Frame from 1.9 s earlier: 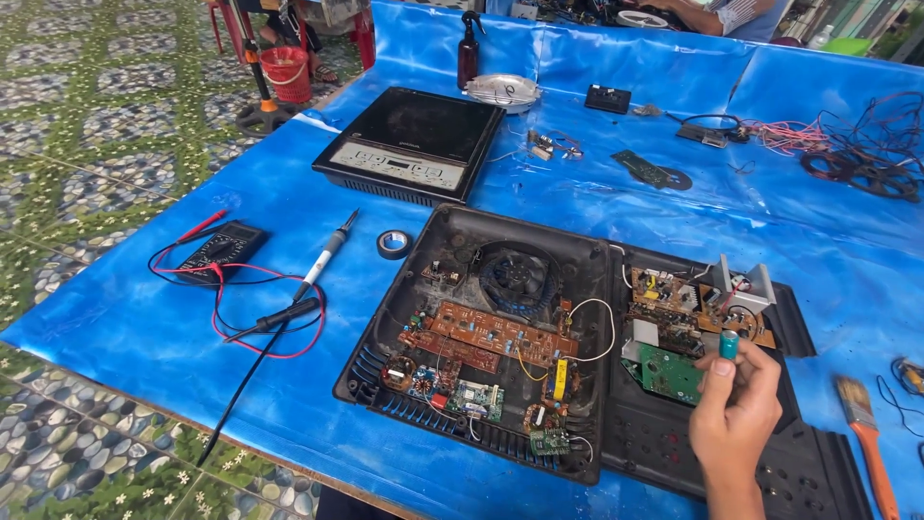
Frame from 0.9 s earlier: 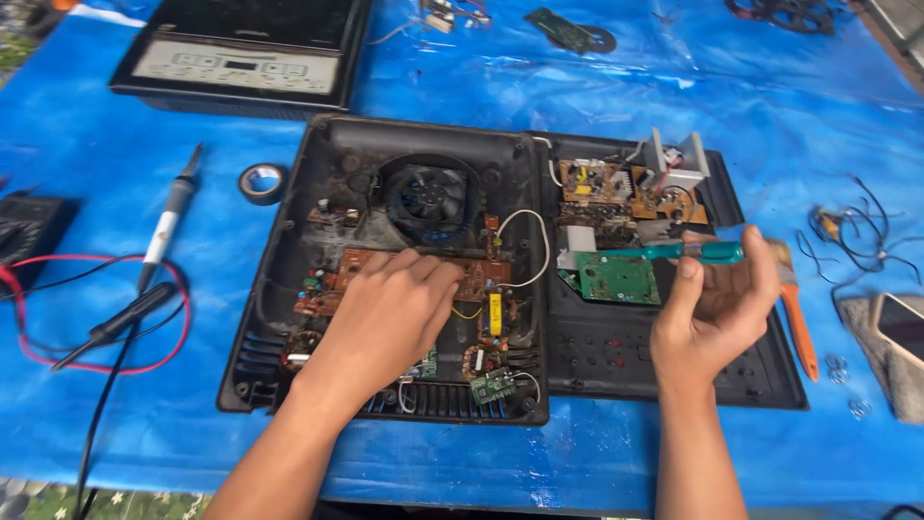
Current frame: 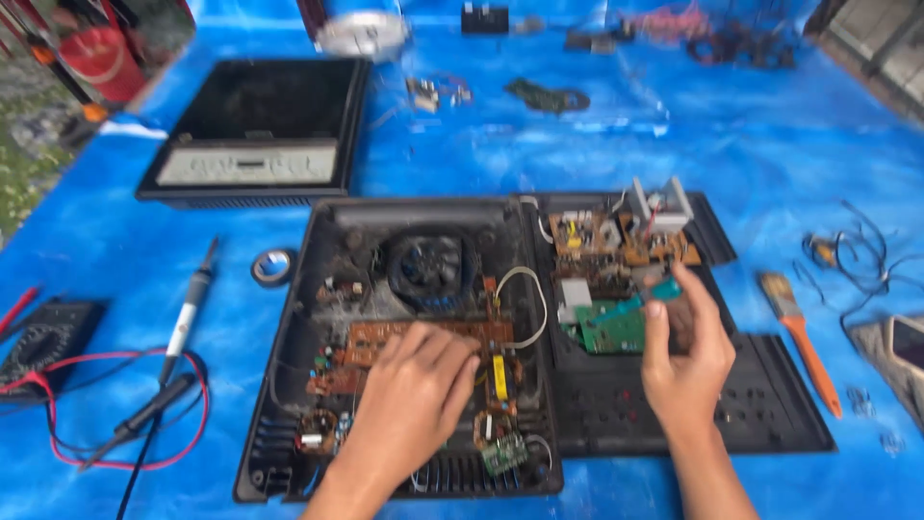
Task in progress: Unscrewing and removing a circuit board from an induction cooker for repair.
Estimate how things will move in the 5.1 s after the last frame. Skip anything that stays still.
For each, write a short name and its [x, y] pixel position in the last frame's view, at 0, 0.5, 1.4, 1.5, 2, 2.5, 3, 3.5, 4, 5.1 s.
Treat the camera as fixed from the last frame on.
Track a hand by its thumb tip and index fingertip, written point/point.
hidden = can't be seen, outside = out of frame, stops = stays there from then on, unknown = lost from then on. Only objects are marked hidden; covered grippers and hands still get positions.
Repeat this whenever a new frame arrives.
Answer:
teal tester screwdriver: [635, 303] [633, 328] [618, 335] stops
right hand: [654, 312]/[677, 272] [649, 326]/[673, 290] [627, 329]/[646, 293] [626, 330]/[646, 294] [631, 329]/[642, 299] [633, 324]/[656, 303] [641, 327]/[661, 308] [643, 327]/[659, 307] [638, 329]/[648, 301] [634, 325]/[639, 295]

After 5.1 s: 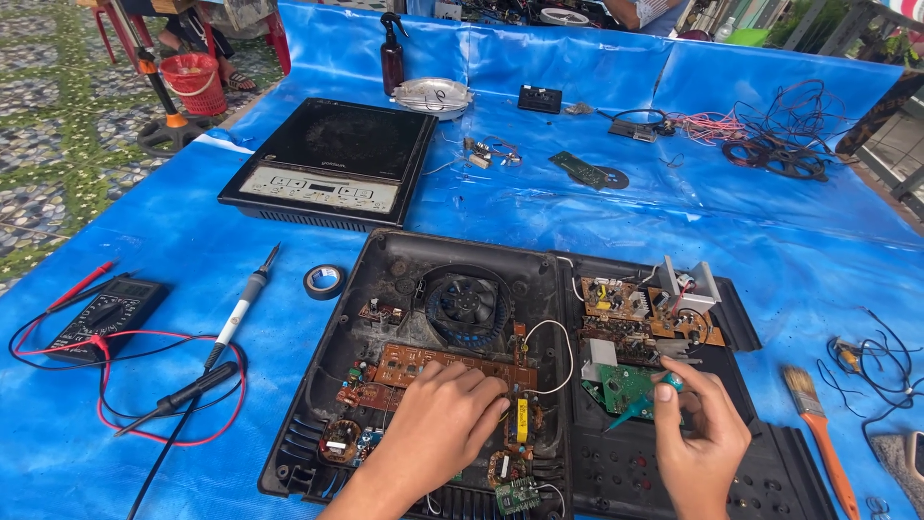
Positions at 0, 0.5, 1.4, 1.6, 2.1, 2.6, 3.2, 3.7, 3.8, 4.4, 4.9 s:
left hand: [502, 406]/[496, 400] [501, 405]/[494, 400] [502, 406]/[495, 401] [502, 405]/[495, 402] [501, 406]/[495, 403] [502, 407]/[498, 402] [502, 408]/[499, 397] [502, 406]/[503, 392] [501, 404]/[501, 391] [503, 398]/[507, 395] [519, 423]/[522, 406]
right hand: [659, 389]/[666, 361] [655, 391]/[681, 366] [654, 390]/[679, 367] [654, 389]/[678, 367] [652, 390]/[673, 367] [649, 392]/[662, 366] [644, 394]/[646, 370] [651, 387]/[646, 368] [643, 386]/[650, 377] [647, 385]/[675, 372] [653, 382]/[669, 369]

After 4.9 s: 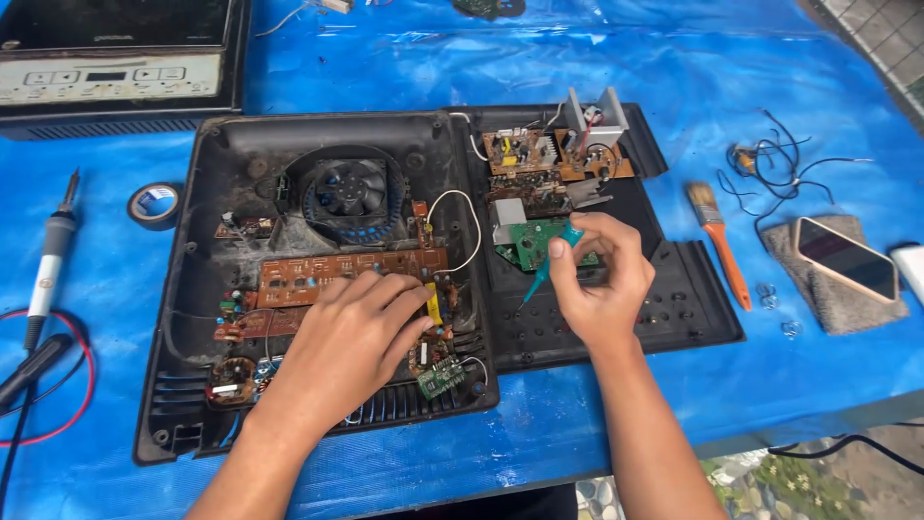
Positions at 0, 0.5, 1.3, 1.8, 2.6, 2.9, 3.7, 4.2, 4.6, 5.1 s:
teal tester screwdriver: [550, 261] [544, 260] [554, 240] [543, 251] [475, 200] [471, 216] [603, 329] [596, 329] stops
right hand: [561, 237]/[576, 219] [560, 236]/[581, 222] [573, 237]/[597, 225] [565, 240]/[595, 220] [488, 204]/[507, 175] [469, 224]/[484, 194] [642, 338]/[657, 332] [632, 328]/[646, 333] [634, 335]/[637, 329] [654, 342]/[653, 345]

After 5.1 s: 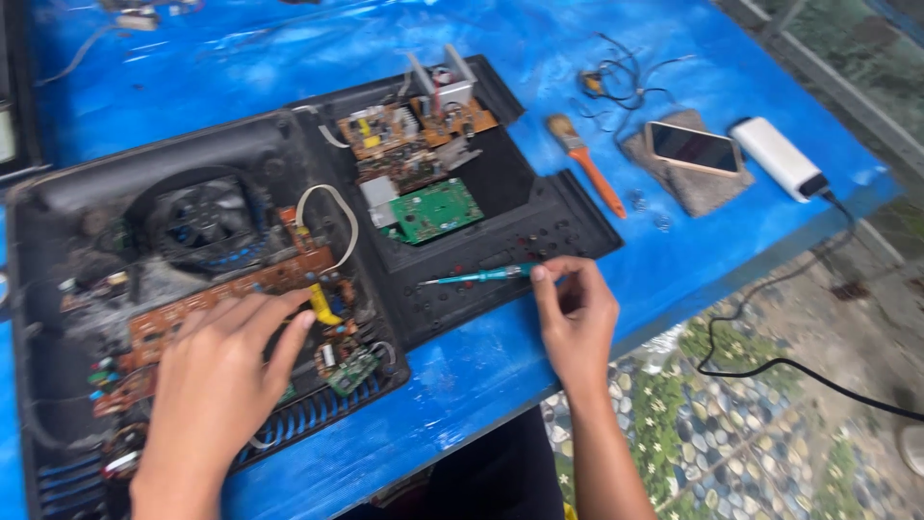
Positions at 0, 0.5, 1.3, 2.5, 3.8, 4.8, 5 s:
teal tester screwdriver: [487, 274] [477, 277] [489, 275] [480, 273] [350, 189] [336, 190] [330, 199]
right hand: [539, 269]/[542, 273] [527, 276]/[513, 255] [539, 280]/[525, 257] [526, 268]/[518, 255] [377, 175]/[389, 143] [359, 185]/[361, 161] [351, 190]/[353, 168]

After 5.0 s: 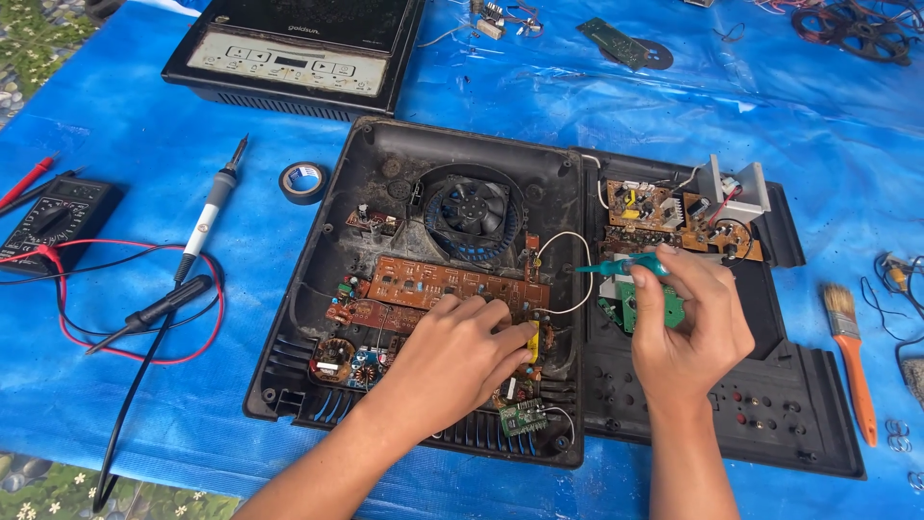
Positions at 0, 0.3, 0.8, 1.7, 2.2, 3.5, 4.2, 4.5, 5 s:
teal tester screwdriver: [618, 267] [599, 262] [596, 255] [601, 247] [611, 247] [604, 254] stops
right hand: [642, 270]/[662, 256] [623, 273]/[632, 245] [593, 265]/[613, 241] [599, 245]/[606, 237] [605, 248]/[612, 255] [601, 270]/[606, 245] [598, 269]/[607, 245] [600, 270]/[605, 240] [601, 267]/[605, 235]

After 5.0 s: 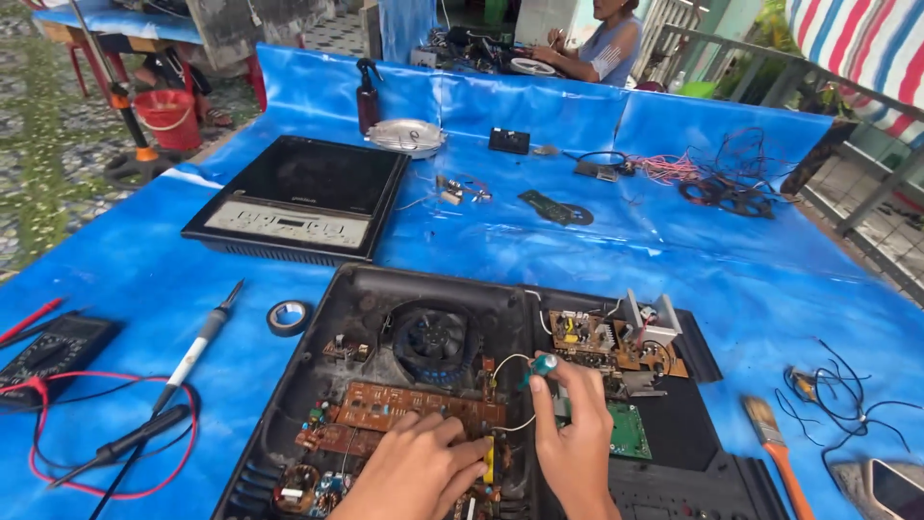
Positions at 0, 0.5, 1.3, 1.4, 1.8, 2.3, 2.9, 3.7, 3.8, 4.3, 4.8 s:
right hand: [537, 382]/[540, 355] [534, 383]/[541, 361] [529, 380]/[529, 366] [528, 381]/[527, 366] [529, 387]/[540, 368] [527, 388]/[527, 371] [522, 387]/[526, 376] [524, 387]/[530, 359] [523, 387]/[527, 366] stops

